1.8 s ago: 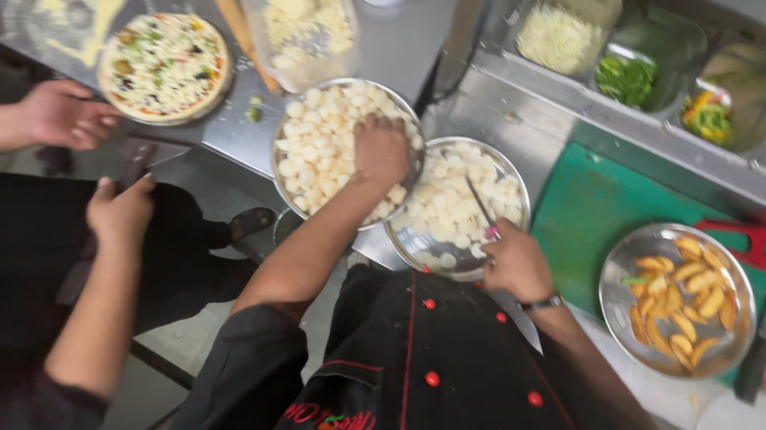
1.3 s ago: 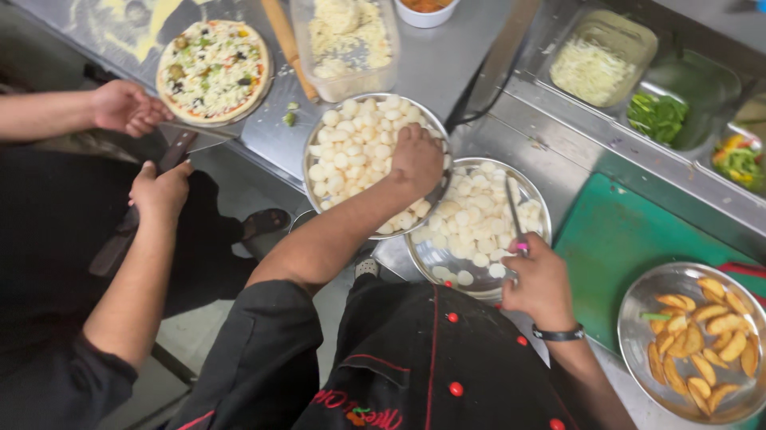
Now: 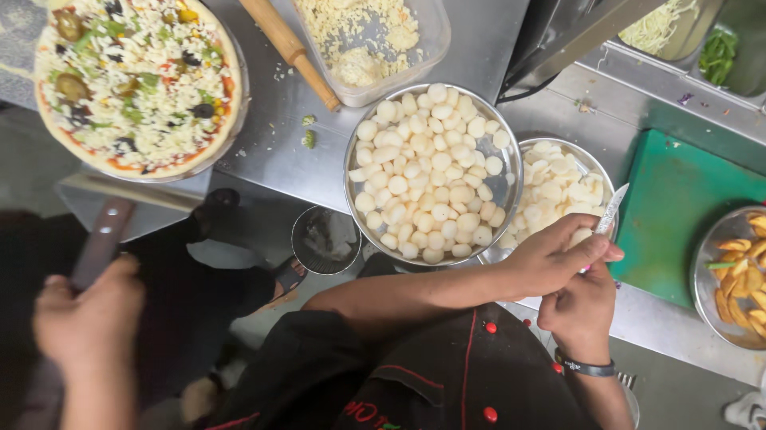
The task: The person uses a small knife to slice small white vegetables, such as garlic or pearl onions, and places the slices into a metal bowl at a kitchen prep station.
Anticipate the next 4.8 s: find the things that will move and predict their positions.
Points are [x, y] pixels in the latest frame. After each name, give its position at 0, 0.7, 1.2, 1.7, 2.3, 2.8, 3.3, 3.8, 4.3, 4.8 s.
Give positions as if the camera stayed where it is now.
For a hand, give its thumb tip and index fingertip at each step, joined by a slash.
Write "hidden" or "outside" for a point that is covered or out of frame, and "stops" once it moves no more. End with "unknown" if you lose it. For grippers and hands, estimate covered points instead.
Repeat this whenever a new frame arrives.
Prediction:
small knife with pink handle: [603, 223] [591, 238] [592, 241] [587, 247] [581, 240] [579, 242] [579, 241] [572, 228] [581, 213] [537, 164]
small white round vegetable: [582, 238] hidden hidden [577, 237] hidden hidden hidden hidden hidden [519, 184]
left hand: [595, 241]/[603, 230] [580, 233]/[595, 230] [589, 253]/[590, 230] [578, 245]/[590, 232] [572, 239]/[580, 239] [573, 239]/[581, 241] [572, 236]/[581, 241] [563, 226]/[574, 223] [571, 209]/[572, 208] [536, 186]/[535, 186]
right hand: [552, 285]/[549, 271] [547, 296]/[541, 286] [546, 301]/[543, 292] [543, 301]/[538, 282] [540, 300]/[535, 292] [539, 302]/[538, 297] [542, 304]/[540, 297] [542, 292]/[537, 288] [530, 224]/[532, 220] [534, 162]/[544, 161]

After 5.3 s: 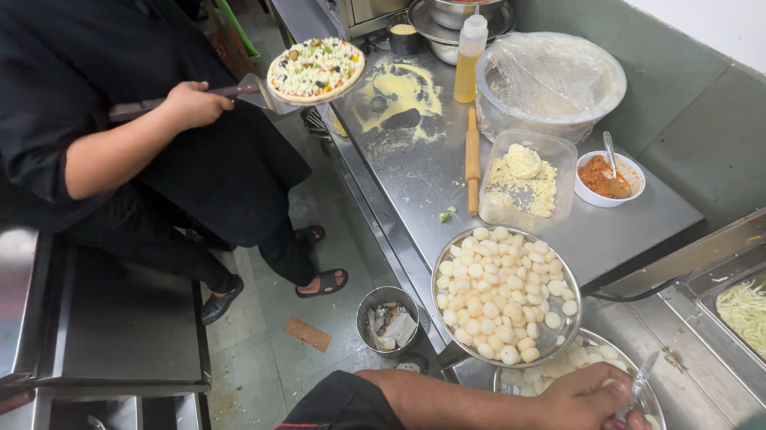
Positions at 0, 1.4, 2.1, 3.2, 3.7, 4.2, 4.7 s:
small knife with pink handle: [634, 392] [617, 413] [595, 418] outside outside outside outside
left hand: [621, 392]/[624, 398] [634, 398]/[647, 411] [620, 395]/[639, 413] [562, 307]/[569, 293] [626, 390]/[634, 382] outside outside
right hand: [620, 393]/[626, 401] outside outside outside outside outside outside

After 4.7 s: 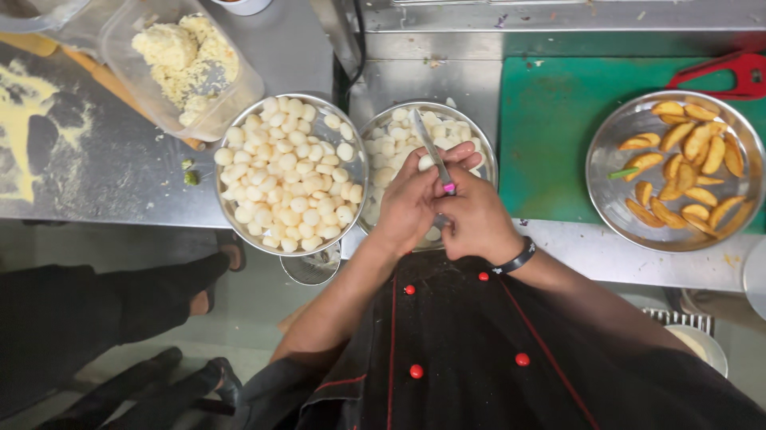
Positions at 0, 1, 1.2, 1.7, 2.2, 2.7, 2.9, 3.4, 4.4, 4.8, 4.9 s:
small knife with pink handle: [438, 161] [411, 159] [408, 160] [404, 186] [474, 165] [447, 152] [409, 145] [384, 154] [402, 149] [393, 175] [406, 178]
small white round vegetable: [426, 162] [394, 165] [393, 166] [401, 166] hidden hidden hidden hidden hidden hidden hidden
small white round vegetable: hidden hidden hidden hidden hidden [353, 116] [383, 146] [379, 148] [393, 154] [404, 154] [410, 153]
left hand: [431, 169]/[444, 155] [379, 160]/[402, 147] [387, 162]/[405, 147] [371, 156]/[403, 143] [315, 119]/[301, 97] [349, 115]/[364, 104] [366, 134]/[392, 128] [367, 148]/[391, 131] [372, 153]/[397, 136] [379, 154]/[404, 131] [384, 152]/[401, 133]
right hand: [449, 223]/[434, 208] [426, 222]/[418, 216] [424, 223]/[417, 219] [429, 244]/[419, 236] [486, 220]/[474, 207] [461, 216]/[446, 202] [429, 218]/[412, 201] [411, 225]/[396, 213] [423, 216]/[419, 212] [423, 237]/[413, 231] [431, 238]/[419, 229]

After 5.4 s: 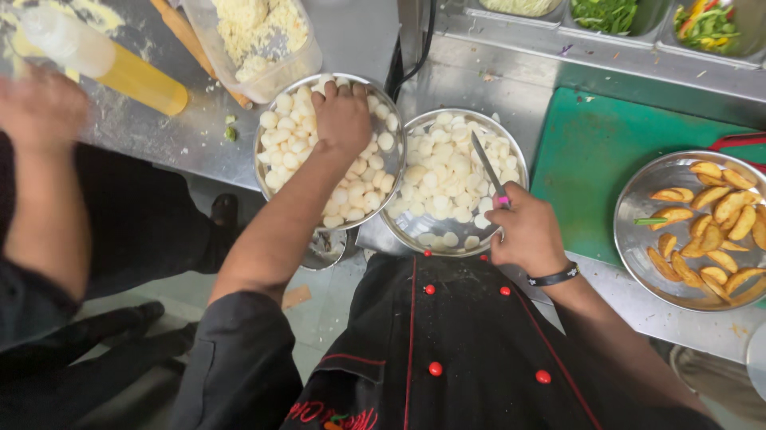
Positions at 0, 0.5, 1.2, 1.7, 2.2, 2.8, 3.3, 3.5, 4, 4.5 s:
small knife with pink handle: [492, 176] [469, 144] [435, 177] [449, 154] [453, 158] [469, 179] [501, 176] [498, 170] [429, 129] [428, 143]
small white round vegetable: hidden [453, 151] [436, 154] [439, 160] [441, 165] hidden hidden hidden hidden hidden
left hand: [361, 110]/[356, 87] [453, 143]/[460, 138] [426, 148]/[456, 143] [432, 156]/[455, 143] [433, 161]/[457, 148] [420, 151]/[444, 142] [368, 101]/[364, 89] [364, 92]/[366, 72] [408, 133]/[422, 113] [404, 139]/[427, 120]
right hand: [500, 233]/[489, 218] [468, 213]/[462, 199] [453, 242]/[441, 229] [455, 225]/[446, 215] [460, 228]/[454, 220] [471, 242]/[460, 227] [502, 233]/[495, 216] [497, 227]/[490, 211] [442, 205]/[423, 188] [441, 220]/[431, 209]

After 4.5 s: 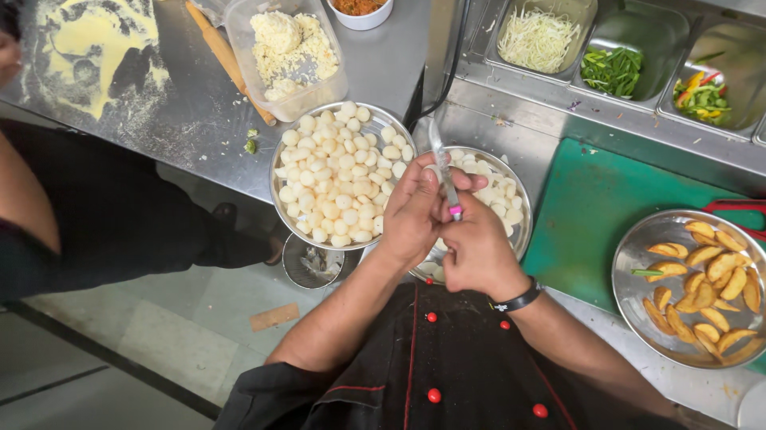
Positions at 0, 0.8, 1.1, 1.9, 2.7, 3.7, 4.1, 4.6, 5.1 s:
small knife with pink handle: [446, 179] [445, 203] [440, 209] [500, 206] [484, 181] [460, 183] [444, 203] [453, 201] [466, 217]
small white round vegetable: hidden hidden hidden hidden [459, 195] [447, 185] [444, 180] [453, 189] [435, 201]
left hand: [427, 173]/[449, 158] [435, 182]/[454, 173] [427, 182]/[445, 173] [331, 138]/[330, 131] [469, 203]/[462, 187] [443, 179]/[467, 178] [432, 172]/[460, 173] [451, 180]/[470, 181] [427, 186]/[455, 188]
right hand: [452, 254]/[443, 242] [453, 268]/[446, 259] [458, 271]/[448, 264] [502, 256]/[498, 240] [470, 246]/[467, 220] [458, 250]/[453, 237] [452, 262]/[443, 249] [460, 263]/[457, 258] [476, 271]/[472, 261]

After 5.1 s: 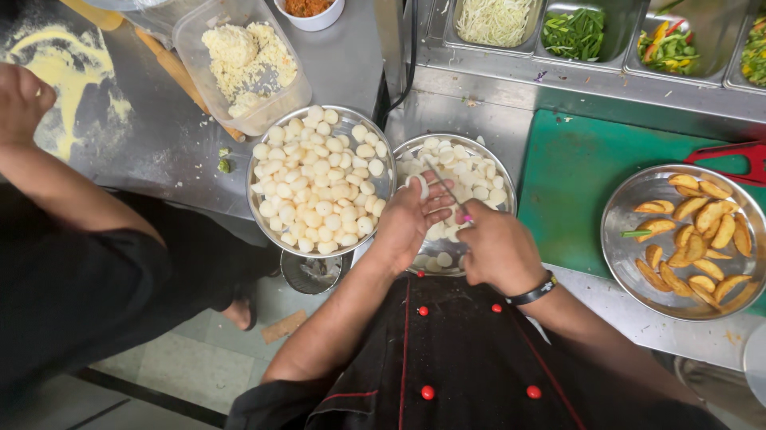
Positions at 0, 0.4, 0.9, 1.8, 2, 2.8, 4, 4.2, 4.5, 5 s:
small knife with pink handle: [452, 199] [481, 190] [481, 182] [473, 154] [474, 155] [437, 181] [441, 206] [458, 186] [492, 173] [476, 172]
small white round vegetable: hidden hidden hidden [449, 186] [439, 188] [419, 186] hidden hidden hidden hidden
left hand: [408, 174]/[438, 171] [437, 193]/[427, 179] [349, 145]/[343, 136] [459, 190]/[459, 176] [448, 188]/[453, 180] [422, 182]/[436, 173] [416, 173]/[441, 176] [417, 177]/[420, 165] [322, 149]/[307, 127] [300, 136]/[298, 130]
right hand: [469, 253]/[464, 243] [481, 247]/[472, 234] [481, 238]/[469, 224] [469, 210]/[464, 202] [468, 214]/[464, 205] [447, 241]/[444, 232] [454, 251]/[443, 244] [473, 242]/[459, 231] [504, 229]/[493, 216] [490, 228]/[477, 213]

